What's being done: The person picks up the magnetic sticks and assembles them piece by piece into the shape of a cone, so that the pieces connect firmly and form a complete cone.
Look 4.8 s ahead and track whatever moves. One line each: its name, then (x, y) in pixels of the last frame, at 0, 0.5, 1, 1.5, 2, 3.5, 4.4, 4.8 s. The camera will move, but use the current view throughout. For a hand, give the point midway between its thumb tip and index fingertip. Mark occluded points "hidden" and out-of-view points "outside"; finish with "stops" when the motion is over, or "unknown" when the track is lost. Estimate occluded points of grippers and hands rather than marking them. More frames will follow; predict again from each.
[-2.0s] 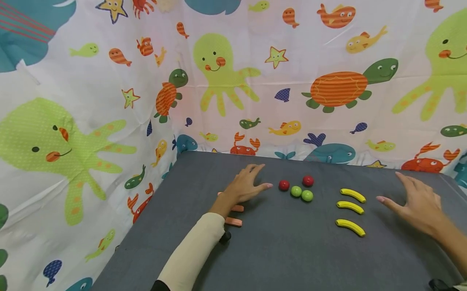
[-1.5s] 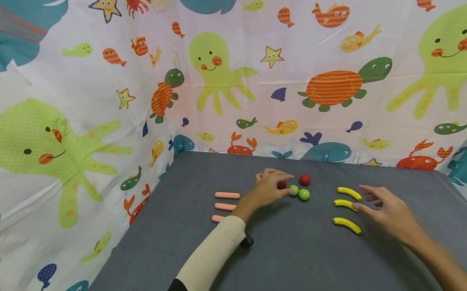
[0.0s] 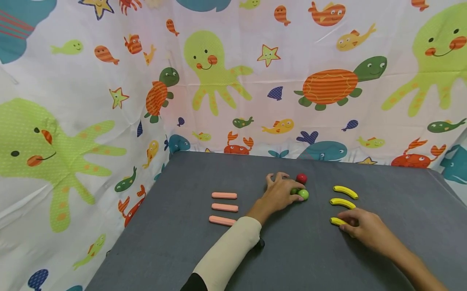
green magnetic ball: (303, 195) (304, 192) (295, 190) (290, 202) (291, 208) (294, 216) (299, 214) (301, 216)
curved yellow magnetic stick: (344, 223) (343, 222) (337, 218) (323, 212) (314, 213) (312, 222) (304, 232) (298, 230)
left hand: (305, 192) (306, 190) (300, 189) (295, 199) (295, 206) (295, 213) (295, 216) (298, 222)
right hand: (337, 222) (337, 220) (330, 217) (317, 210) (309, 210) (306, 217) (301, 214) (301, 214)

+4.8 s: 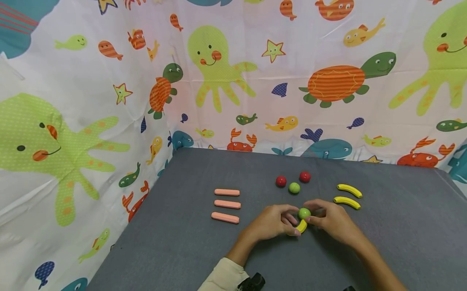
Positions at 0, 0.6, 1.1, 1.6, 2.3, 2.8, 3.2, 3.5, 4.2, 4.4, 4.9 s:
green magnetic ball: (304, 214) (302, 216) (296, 222) (298, 224) stops
curved yellow magnetic stick: (301, 228) (292, 225) hidden hidden hidden hidden hidden hidden hidden hidden hidden
curved yellow magnetic stick: (348, 200) (348, 200) (348, 200) (348, 200) (347, 200) (345, 208) (344, 209) (344, 209) (325, 209) (322, 209) (314, 212)
left hand: (301, 220) (292, 216) (298, 219) (299, 222) stops
right hand: (304, 212) (304, 214) (300, 219) (327, 201) (341, 197) (341, 204) (341, 207) (340, 207) (323, 206) (320, 205) (312, 206)

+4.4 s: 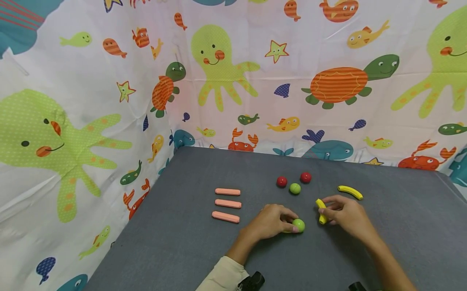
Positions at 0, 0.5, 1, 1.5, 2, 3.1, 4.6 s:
green magnetic ball: (298, 226) (299, 226) (300, 226) (300, 227) (300, 227) (309, 231) (321, 233)
curved yellow magnetic stick: hidden hidden hidden hidden hidden (296, 240) (317, 249)
curved yellow magnetic stick: (323, 210) (315, 212) (312, 214) stops
left hand: (300, 223) (301, 223) (302, 224) (302, 224) (299, 225) (291, 237) (310, 249)
right hand: (321, 206) (313, 207) (310, 208) (310, 209) (308, 211) (310, 212) (307, 214)

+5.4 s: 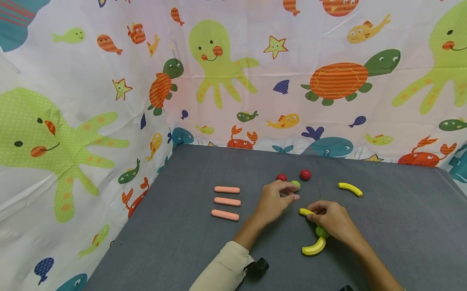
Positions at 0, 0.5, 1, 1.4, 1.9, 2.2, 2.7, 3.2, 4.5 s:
green magnetic ball: (295, 186) (295, 186) (294, 187) (295, 192) (294, 194) (292, 196) (292, 200) (292, 205) (294, 208)
curved yellow magnetic stick: (315, 249) (315, 249) (315, 248) (315, 248) (313, 248) (312, 247) (309, 246) stops
left hand: (300, 193) (303, 183) (301, 186) (298, 191) (298, 192) (296, 193) (295, 198) (294, 202) (296, 204)

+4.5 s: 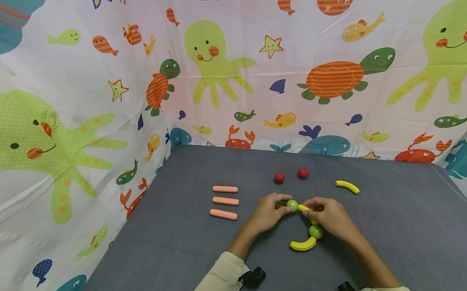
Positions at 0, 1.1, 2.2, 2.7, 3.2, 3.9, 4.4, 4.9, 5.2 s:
green magnetic ball: (316, 232) (313, 232) (295, 236) (288, 233) (281, 226) (273, 218) (276, 221) hidden hidden
green magnetic ball: (292, 206) (291, 206) (311, 213) (311, 216) (311, 221) (305, 226) stops
curved yellow magnetic stick: (304, 246) (302, 244) (279, 230) (275, 222) (271, 213) (270, 204) stops
curved yellow magnetic stick: (309, 213) (309, 219) (311, 231) (306, 233) (299, 233) (288, 231) (292, 232) (292, 232) hidden
left hand: (294, 203) (300, 243) (279, 217) (277, 209) (275, 203) (276, 195) (292, 200) (307, 218) (310, 221)
right hand: (303, 209) (289, 202) (306, 210) (308, 214) (308, 220) (305, 224) (310, 211) (317, 189) (324, 180)

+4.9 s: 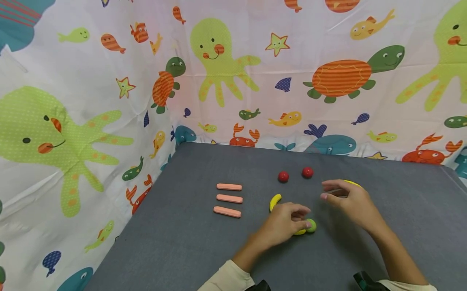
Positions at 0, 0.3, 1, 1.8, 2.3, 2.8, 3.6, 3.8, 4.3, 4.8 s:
curved yellow magnetic stick: (353, 184) (353, 184) (353, 184) (351, 185) (348, 190) (347, 194) (342, 196) (338, 196) (324, 200) (315, 203)
right hand: (321, 188) (329, 180) (346, 177) (350, 182) (351, 188) (349, 191) (344, 194) (339, 195) (326, 196) (315, 199)

